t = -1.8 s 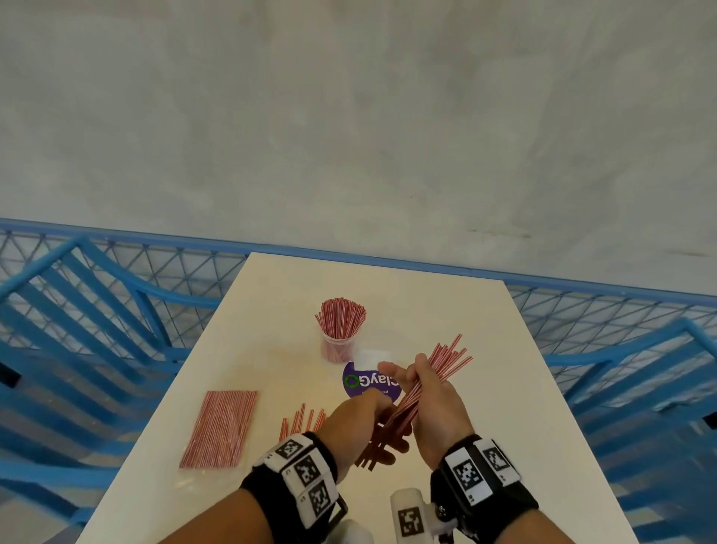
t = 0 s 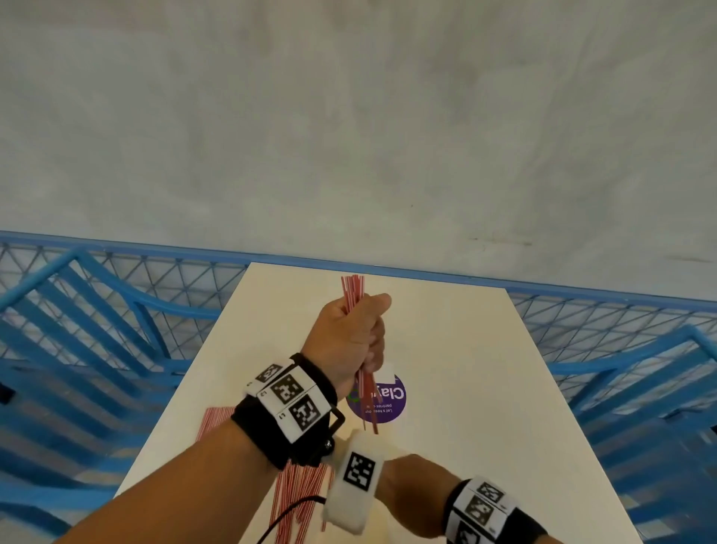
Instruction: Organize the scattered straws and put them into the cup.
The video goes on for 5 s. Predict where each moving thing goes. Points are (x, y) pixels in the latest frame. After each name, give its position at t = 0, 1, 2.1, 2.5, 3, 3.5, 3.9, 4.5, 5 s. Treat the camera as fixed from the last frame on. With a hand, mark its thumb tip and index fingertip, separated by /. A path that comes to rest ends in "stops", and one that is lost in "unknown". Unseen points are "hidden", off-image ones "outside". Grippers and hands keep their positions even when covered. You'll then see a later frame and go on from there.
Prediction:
bunch of red striped straws: (361, 348) (378, 360) (320, 359) (337, 311) hidden hidden hidden hidden hidden
bunch of red striped straws: (298, 496) (298, 496) (298, 496) (298, 496) (298, 496) (298, 496) (298, 496) (274, 444) (298, 444)
left hand: (387, 300)/(365, 327) (413, 331)/(396, 369) (342, 324)/(340, 347) (343, 279)/(348, 284) (351, 315)/(339, 299) (356, 312)/(349, 293) (328, 369)/(321, 372) (304, 460)/(282, 459) (287, 459)/(291, 463)

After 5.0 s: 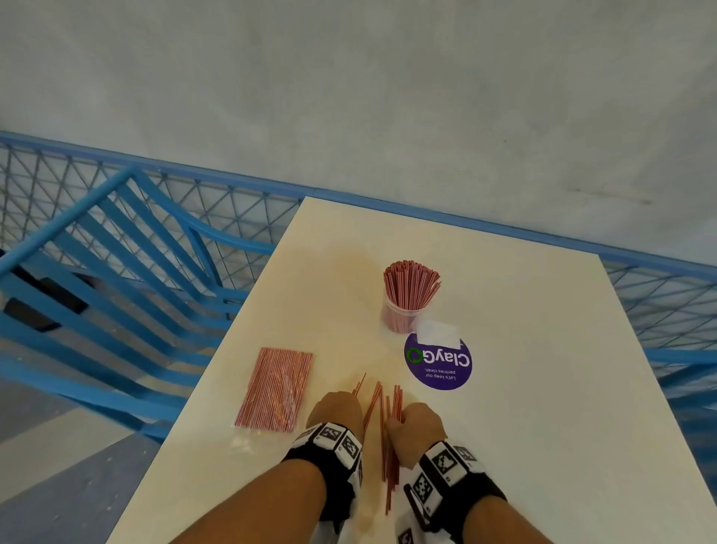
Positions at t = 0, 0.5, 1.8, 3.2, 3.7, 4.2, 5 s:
bunch of red striped straws: (392, 440) (422, 404) (432, 387) (400, 314) (428, 318) (429, 325) (422, 284)
left hand: (343, 413)/(345, 415) (362, 396)/(358, 395) (463, 422)/(444, 440) (466, 263)/(449, 311) (504, 279)/(491, 326) (511, 307)/(489, 355) (475, 384)/(461, 393)
right hand: (391, 415)/(396, 424) (431, 410)/(424, 417) (495, 332)/(467, 345) (416, 459)/(429, 470) unknown

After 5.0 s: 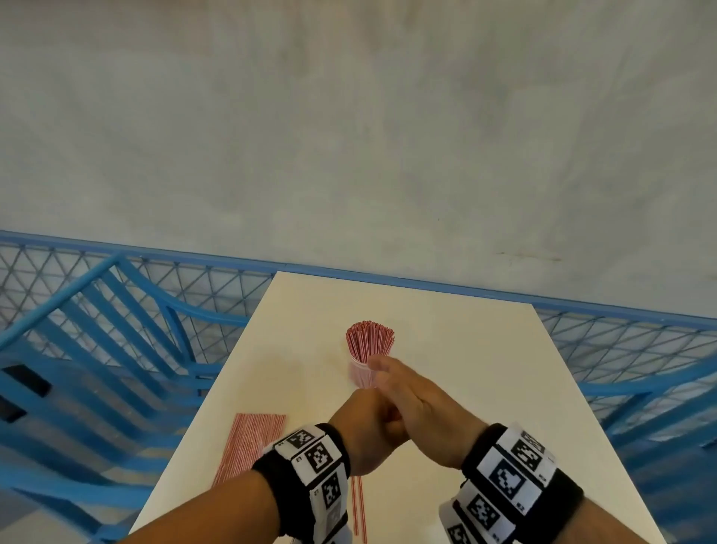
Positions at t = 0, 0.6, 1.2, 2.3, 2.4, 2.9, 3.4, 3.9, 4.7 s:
bunch of red striped straws: (378, 334) (372, 312) hidden hidden hidden hidden hidden hidden hidden
small bunch of red striped straws: (358, 508) (358, 508) (358, 508) (365, 476) (372, 488) (379, 505) (382, 509) (371, 510) (398, 454)
left hand: (414, 416)/(406, 426) (382, 280)/(387, 300) (390, 324)/(374, 311) (366, 486)/(356, 462) (369, 485)/(366, 471) (363, 500)/(361, 485) (366, 524)/outside (375, 532)/outside (414, 455)/(393, 450)
right hand: (376, 369)/(363, 351) (475, 387)/(465, 380) (485, 426)/(477, 420) (404, 491)/(407, 493) (414, 492)/(418, 495) (400, 489)/(392, 469) (396, 497)/(394, 495) (395, 497)/(398, 495) (416, 405)/(405, 397)

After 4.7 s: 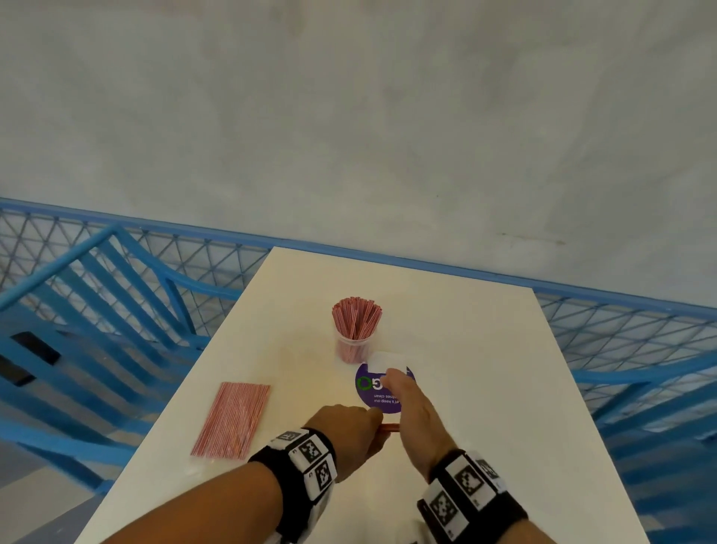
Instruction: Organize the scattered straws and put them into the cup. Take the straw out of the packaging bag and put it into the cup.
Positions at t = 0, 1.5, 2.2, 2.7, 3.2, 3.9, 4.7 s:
small bunch of red striped straws: (375, 427) (363, 357) (340, 306) (330, 284) hidden hidden hidden
left hand: (387, 428)/(368, 422) (395, 343)/(376, 370) (406, 393)/(389, 416) (344, 262)/(356, 288) (356, 293)/(353, 283) (353, 292)/(327, 273) (229, 395)/(181, 377)
right hand: (391, 379)/(383, 372) (397, 447)/(412, 467) (376, 315)/(353, 315) (408, 392)/(396, 398) (429, 400)/(414, 398) (410, 399)/(400, 400) (316, 446)/(323, 449)

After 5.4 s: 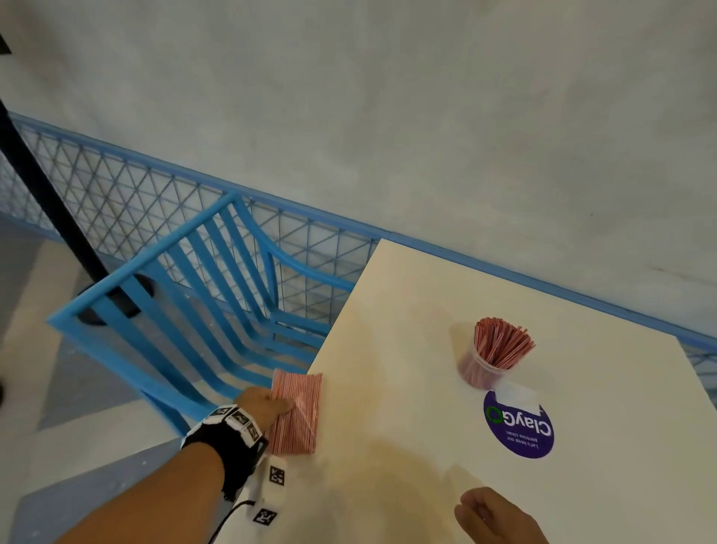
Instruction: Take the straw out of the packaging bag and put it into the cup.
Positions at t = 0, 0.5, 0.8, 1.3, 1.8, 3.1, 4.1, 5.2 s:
clear plastic straw bag: (295, 413) (375, 443) (467, 490) (542, 483) (511, 446) (539, 443) (621, 415) (568, 376)
bundle of red striped straws: (295, 413) (388, 447) (525, 509) (646, 522) (629, 497) (709, 534) outside outside
left hand: (292, 400)/(286, 408) (377, 421)/(365, 424) (513, 481)/(488, 488) (544, 434)/(525, 411) (479, 372)/(567, 408) (548, 366)/(615, 393) (485, 339)/(497, 334) (425, 332)/(455, 356)
right hand: (452, 508)/(461, 513) (441, 452)/(435, 459) (524, 451)/(479, 444) (586, 439)/(562, 449) (599, 440)/(556, 462) (600, 476)/(544, 531) outside outside

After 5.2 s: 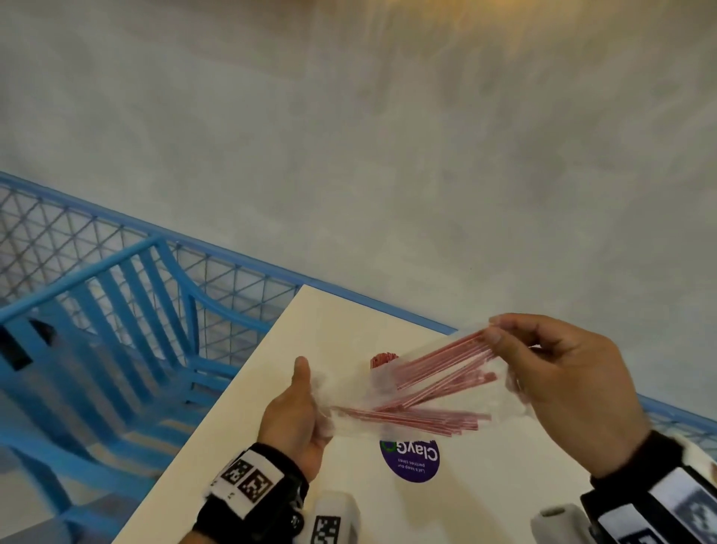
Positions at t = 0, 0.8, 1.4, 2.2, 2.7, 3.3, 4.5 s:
clear plastic straw bag: (414, 389) (394, 360) (409, 371) (381, 441) (405, 433) (412, 438) (430, 542)
bundle of red striped straws: (420, 393) (353, 419) (356, 435) (366, 445) (386, 433) (391, 447) (332, 447)
left hand: (302, 356)/(329, 378) (321, 396)/(349, 398) (332, 406)/(355, 414) (352, 421)/(369, 441) (385, 417)/(379, 466) (416, 481)/(370, 487) (336, 462)/(312, 478)
right hand: (490, 334)/(485, 329) (398, 272)/(413, 280) (446, 284)/(447, 285) (375, 441)/(387, 416) (400, 421)/(418, 409) (417, 450)/(417, 415) (400, 494)/(409, 469)

